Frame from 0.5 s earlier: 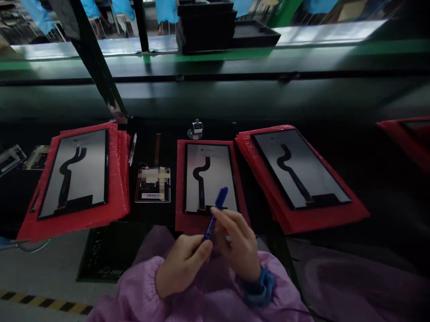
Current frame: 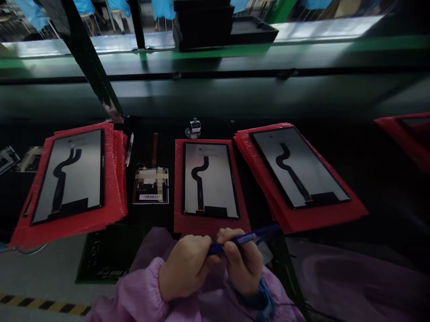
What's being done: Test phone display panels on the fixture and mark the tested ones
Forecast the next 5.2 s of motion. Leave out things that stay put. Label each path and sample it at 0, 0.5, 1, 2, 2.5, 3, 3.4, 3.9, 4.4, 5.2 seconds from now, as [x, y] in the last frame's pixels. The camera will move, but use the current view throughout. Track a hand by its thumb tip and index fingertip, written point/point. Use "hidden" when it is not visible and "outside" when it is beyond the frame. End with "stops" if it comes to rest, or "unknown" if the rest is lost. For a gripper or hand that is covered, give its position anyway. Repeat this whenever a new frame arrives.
blue marker pen: [247, 239] [361, 226] [250, 204] [291, 211] [371, 182] [372, 182] [327, 228] [236, 210] [243, 232] [238, 136]
blue pen cap: [215, 249] [193, 238] [191, 210] [193, 211] [191, 208] [190, 206] [191, 210] [200, 216] [200, 230] hidden
left hand: [221, 257]/[214, 258] [197, 239]/[197, 247] [196, 212]/[197, 206] [197, 212]/[195, 210] [198, 209]/[194, 205] [197, 209]/[193, 207] [195, 213]/[194, 214] [199, 219]/[200, 219] [200, 234]/[201, 235] [157, 193]/[141, 174]
right hand: [225, 240]/[217, 242] [304, 197]/[311, 210] [219, 188]/[224, 195] [263, 191]/[259, 198] [338, 161]/[342, 155] [346, 161]/[339, 162] [297, 200]/[279, 207] [211, 195]/[212, 214] [201, 212]/[200, 226] [234, 145]/[231, 138]

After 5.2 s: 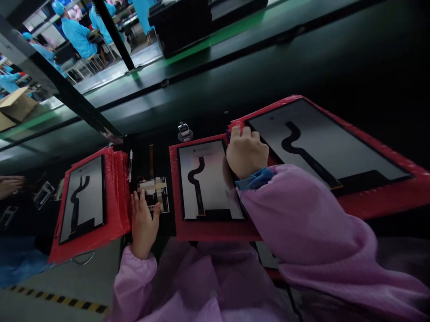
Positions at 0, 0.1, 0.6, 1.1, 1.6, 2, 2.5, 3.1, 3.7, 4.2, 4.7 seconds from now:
blue marker pen: [228, 133] hidden hidden hidden hidden hidden hidden hidden [229, 154] stops
orange ribbon cable: [151, 160] [151, 160] [151, 160] [154, 155] [158, 149] [161, 148] [178, 161] [185, 173] stops
left hand: [159, 205]/[143, 188] [160, 204]/[145, 188] [162, 170]/[152, 158] unknown
right hand: [228, 143]/[224, 136] [220, 145]/[218, 138] [186, 187]/[189, 160] [194, 188]/[190, 161] [197, 185]/[185, 163] [197, 174]/[204, 143] [186, 175]/[189, 187] [186, 178]/[192, 185] stops

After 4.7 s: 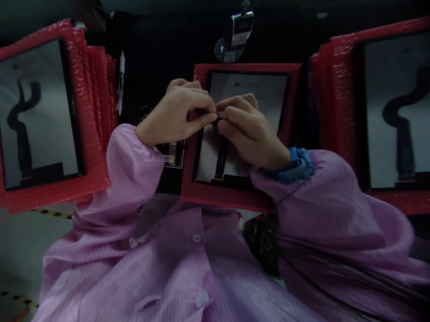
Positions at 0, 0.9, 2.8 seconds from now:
display panel with black flex cable: [242, 130] [242, 130] [167, 118]
orange ribbon cable: [211, 115] [183, 103] hidden
left hand: [216, 118]/[208, 122] [181, 166]/[181, 147] [141, 98]/[150, 73]
right hand: [217, 123]/[214, 132] [246, 97]/[224, 100] [169, 195]/[169, 142]

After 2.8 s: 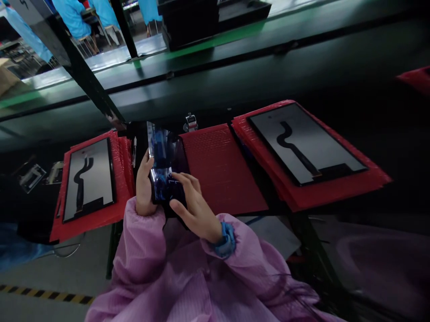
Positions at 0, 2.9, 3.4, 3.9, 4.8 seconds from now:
display panel with black flex cable: [167, 164] [179, 158] [180, 156] [186, 154] [191, 153]
left hand: [153, 156]/[156, 146] [155, 163]/[161, 164] [156, 164]/[165, 164] [156, 166]/[163, 172] [154, 172]/[161, 175]
right hand: [171, 199]/[169, 175] [200, 139]/[193, 127] [195, 150]/[191, 135] [203, 141]/[209, 113] [241, 117]/[225, 118]

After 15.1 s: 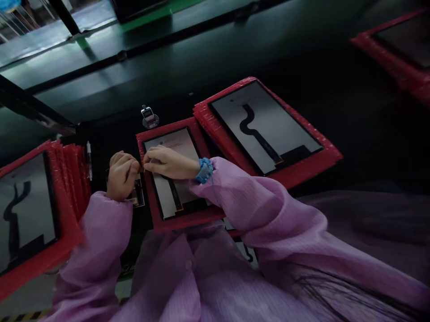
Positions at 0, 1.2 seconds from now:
right hand: [141, 167]/[144, 171] [149, 171]/[154, 173]

